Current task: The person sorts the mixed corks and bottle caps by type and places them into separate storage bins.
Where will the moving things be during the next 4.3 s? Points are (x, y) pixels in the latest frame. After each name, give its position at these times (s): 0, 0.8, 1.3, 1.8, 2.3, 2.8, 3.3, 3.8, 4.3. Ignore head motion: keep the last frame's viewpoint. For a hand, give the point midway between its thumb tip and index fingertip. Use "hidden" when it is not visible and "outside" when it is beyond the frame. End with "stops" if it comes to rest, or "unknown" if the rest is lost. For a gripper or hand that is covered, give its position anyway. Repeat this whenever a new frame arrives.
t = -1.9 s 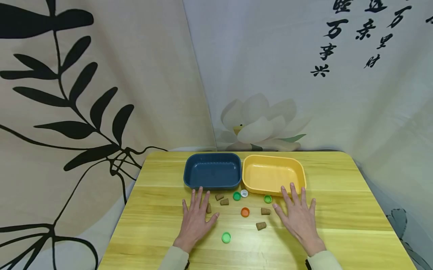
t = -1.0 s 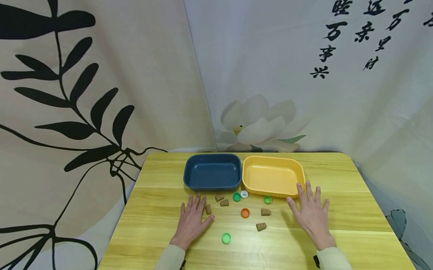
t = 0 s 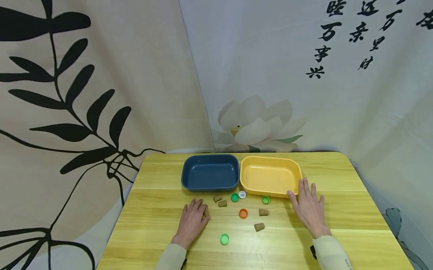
brown cork: (206, 211) (221, 200) (239, 186) (254, 177) (255, 177) (253, 188) stops
left hand: (205, 212) (218, 199) (238, 185) (252, 177) (252, 179) (248, 175) (234, 180) (221, 189) (217, 198)

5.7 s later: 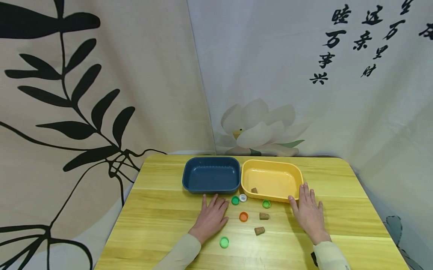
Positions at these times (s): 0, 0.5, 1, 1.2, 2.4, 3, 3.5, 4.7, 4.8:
brown cork: hidden (226, 209) (226, 215) (228, 213) (251, 187) (251, 181) hidden (249, 189) (249, 189)
left hand: (225, 209) (219, 209) (223, 214) (226, 212) (247, 186) (248, 181) (245, 178) (223, 200) (222, 201)

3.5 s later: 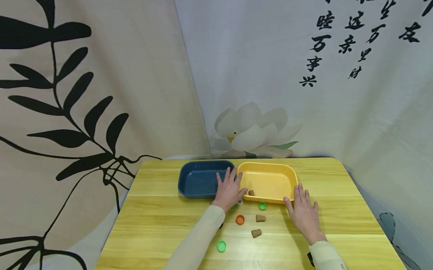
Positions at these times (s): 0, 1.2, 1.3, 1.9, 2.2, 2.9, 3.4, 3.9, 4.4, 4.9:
brown cork: (256, 232) (256, 232) (256, 232) (256, 232) (256, 232) hidden hidden (253, 213) (253, 189) (254, 178)
left hand: (240, 181) (219, 203) (218, 205) (228, 216) (239, 224) (257, 231) (252, 231) (251, 213) (250, 189) (252, 178)

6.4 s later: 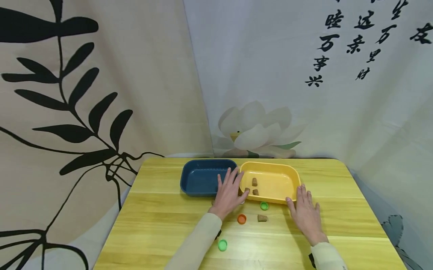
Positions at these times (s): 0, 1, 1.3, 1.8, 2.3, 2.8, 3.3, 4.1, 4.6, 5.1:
light green bottle cap: (223, 245) (223, 245) (223, 245) (223, 245) (223, 245) (223, 245) (222, 245) (226, 220) (223, 197) (217, 184)
left hand: (242, 181) (186, 176) (185, 179) (185, 181) unknown

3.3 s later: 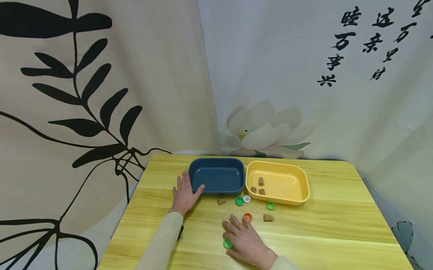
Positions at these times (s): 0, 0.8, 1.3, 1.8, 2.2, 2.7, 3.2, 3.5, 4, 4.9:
light green bottle cap: (228, 243) (232, 219) (230, 195) (224, 182) (223, 179) (221, 188) stops
right hand: (221, 244) (226, 218) (224, 195) (218, 182) (217, 179) (219, 177) (233, 192) (240, 201) (241, 213) (241, 217)

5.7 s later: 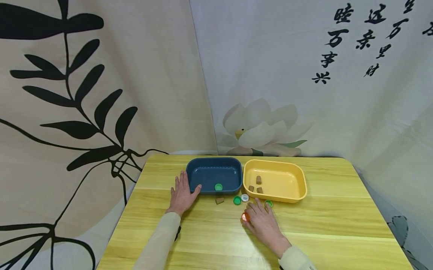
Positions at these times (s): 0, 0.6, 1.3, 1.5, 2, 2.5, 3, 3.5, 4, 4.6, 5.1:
orange bottle cap: (245, 218) (238, 206) (227, 182) (226, 181) (228, 176) (230, 171) stops
right hand: (241, 217) (232, 205) (222, 183) (220, 181) (218, 178) (227, 182) (241, 193) (249, 201) (257, 205) (262, 207) (255, 208)

